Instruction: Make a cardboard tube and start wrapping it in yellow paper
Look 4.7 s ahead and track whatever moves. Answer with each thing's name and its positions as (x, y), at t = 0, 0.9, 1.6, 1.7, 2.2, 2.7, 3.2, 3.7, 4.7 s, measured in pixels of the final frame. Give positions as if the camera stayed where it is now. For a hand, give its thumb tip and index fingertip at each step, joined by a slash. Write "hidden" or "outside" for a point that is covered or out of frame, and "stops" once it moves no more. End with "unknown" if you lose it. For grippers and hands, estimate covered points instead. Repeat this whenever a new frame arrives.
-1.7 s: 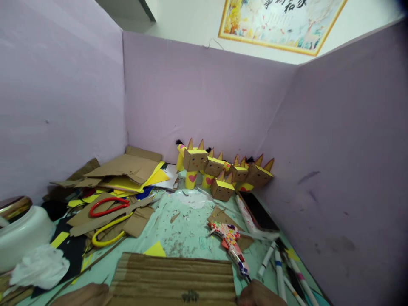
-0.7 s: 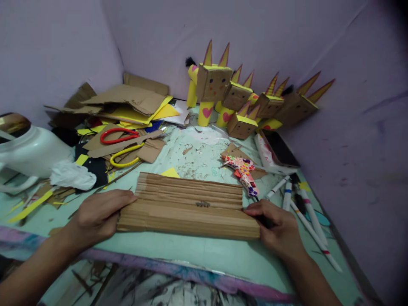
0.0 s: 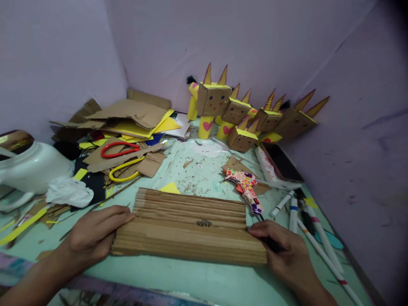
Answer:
corrugated cardboard sheet: (190, 228) (190, 228) (191, 225) (190, 224) (189, 217) (187, 216) (185, 214) (188, 220) (192, 222)
left hand: (109, 217)/(132, 217) (114, 215)/(135, 215) (174, 273)/(189, 244) (209, 273)/(211, 240) (204, 250)/(209, 229) (204, 243)/(207, 223) (206, 241)/(207, 221) (202, 244)/(212, 221) (145, 212)/(162, 192)
right hand: (258, 233)/(249, 236) (257, 234)/(249, 235) (255, 232)/(249, 235) (255, 232)/(249, 234) (231, 257)/(225, 235) (220, 245)/(218, 224) (219, 241)/(218, 220) (279, 227)/(265, 222) (219, 248)/(221, 222)

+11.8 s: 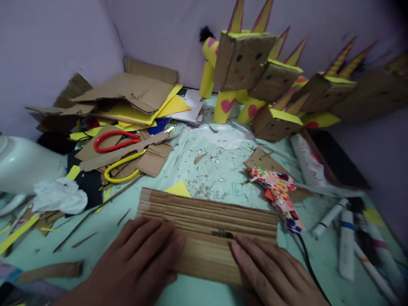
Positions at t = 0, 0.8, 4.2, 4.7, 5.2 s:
corrugated cardboard sheet: (205, 240) (213, 258) hidden hidden (207, 246)
right hand: (252, 270)/(227, 245) outside/(294, 284) unknown

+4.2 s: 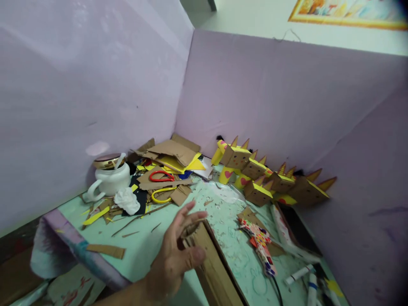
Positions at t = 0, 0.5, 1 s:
corrugated cardboard sheet: (214, 268) (226, 275) (216, 247)
left hand: (203, 252)/(192, 207) outside/(231, 245) (184, 217)/(184, 204)

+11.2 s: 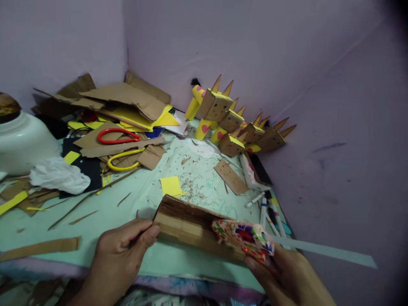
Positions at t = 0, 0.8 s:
corrugated cardboard sheet: (199, 228) (208, 231)
colorful patterned glue gun: (245, 239) (264, 248)
left hand: (156, 228)/(158, 234) (160, 226)/(154, 226)
right hand: (244, 254)/(252, 271) (265, 266)/(255, 258)

